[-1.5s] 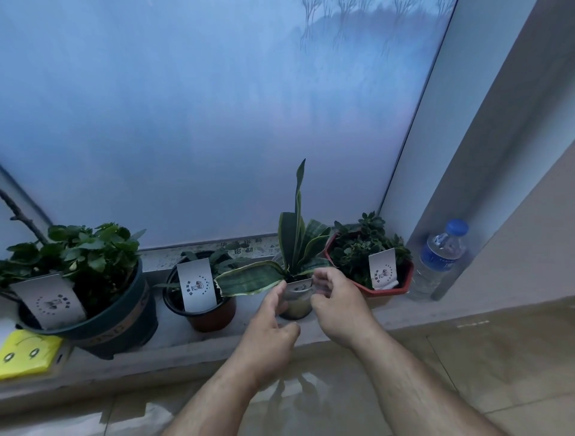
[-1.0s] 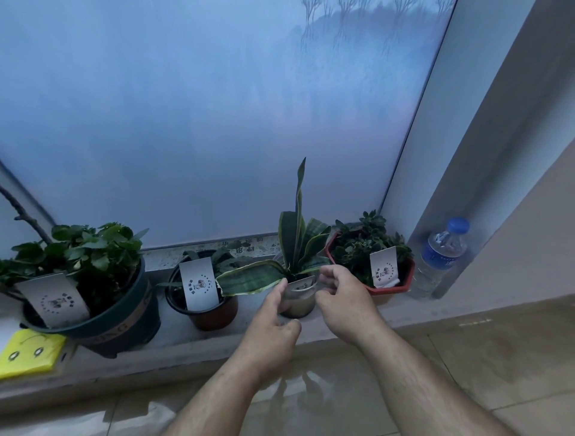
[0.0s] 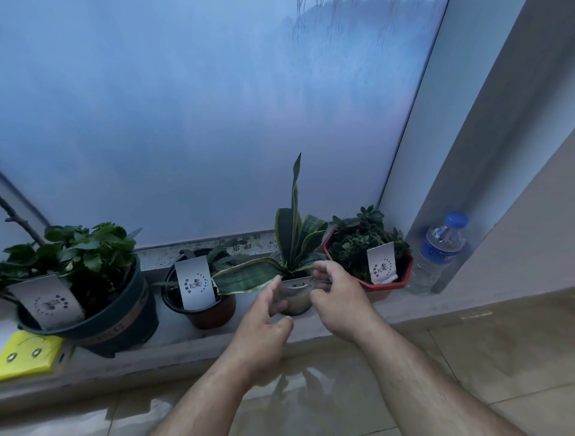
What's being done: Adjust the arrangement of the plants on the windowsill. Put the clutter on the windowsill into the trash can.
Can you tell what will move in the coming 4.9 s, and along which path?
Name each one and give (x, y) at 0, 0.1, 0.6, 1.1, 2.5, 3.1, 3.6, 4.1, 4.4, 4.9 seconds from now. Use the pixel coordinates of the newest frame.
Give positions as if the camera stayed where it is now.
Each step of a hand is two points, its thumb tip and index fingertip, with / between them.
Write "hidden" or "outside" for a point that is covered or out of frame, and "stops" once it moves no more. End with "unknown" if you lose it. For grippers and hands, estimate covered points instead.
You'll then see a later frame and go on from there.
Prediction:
clear water bottle with blue cap: (438, 252) (438, 252) (438, 252) (438, 252) (436, 245) (397, 284) outside outside outside outside
yellow tissue pack: (29, 353) (29, 353) (29, 353) (29, 353) (29, 353) (29, 353) (29, 353) (29, 353) (29, 353) (6, 360)
left hand: (284, 318)/(278, 272) (282, 316)/(276, 272) (289, 290)/(281, 261) (376, 277)/(361, 245) (349, 275)/(338, 235) (242, 281)/(231, 238) outside outside outside outside
right hand: (313, 290)/(312, 260) (314, 289)/(312, 260) (337, 271)/(333, 249) (406, 272)/(402, 255) (446, 236)/(447, 209) (390, 238)/(388, 232) outside outside outside outside/(6, 370)

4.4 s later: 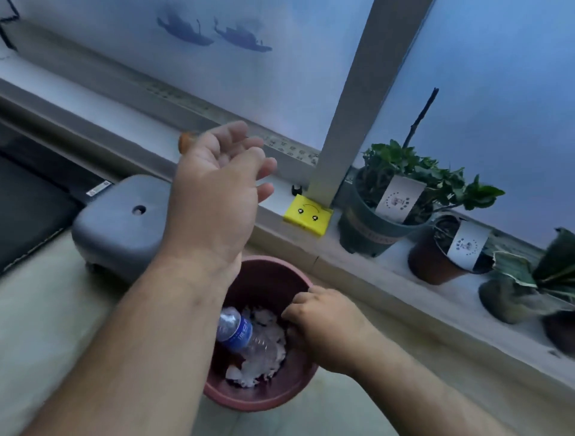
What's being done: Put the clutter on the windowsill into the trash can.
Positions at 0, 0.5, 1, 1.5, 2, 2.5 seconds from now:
yellow tissue pack: (307, 215) (305, 211) (301, 211) (257, 372) (234, 335) (234, 335)
left hand: (253, 149)/(250, 126) (220, 136)/(215, 116) (193, 149)/(194, 133) (211, 151)/(213, 139) (206, 265)/(204, 248) (183, 301)/(187, 311)
right hand: (292, 327)/(290, 325) (313, 224)/(315, 220) (322, 223)/(314, 227) (286, 351)/(286, 355) (322, 316)/(328, 332) (326, 320)/(321, 336)

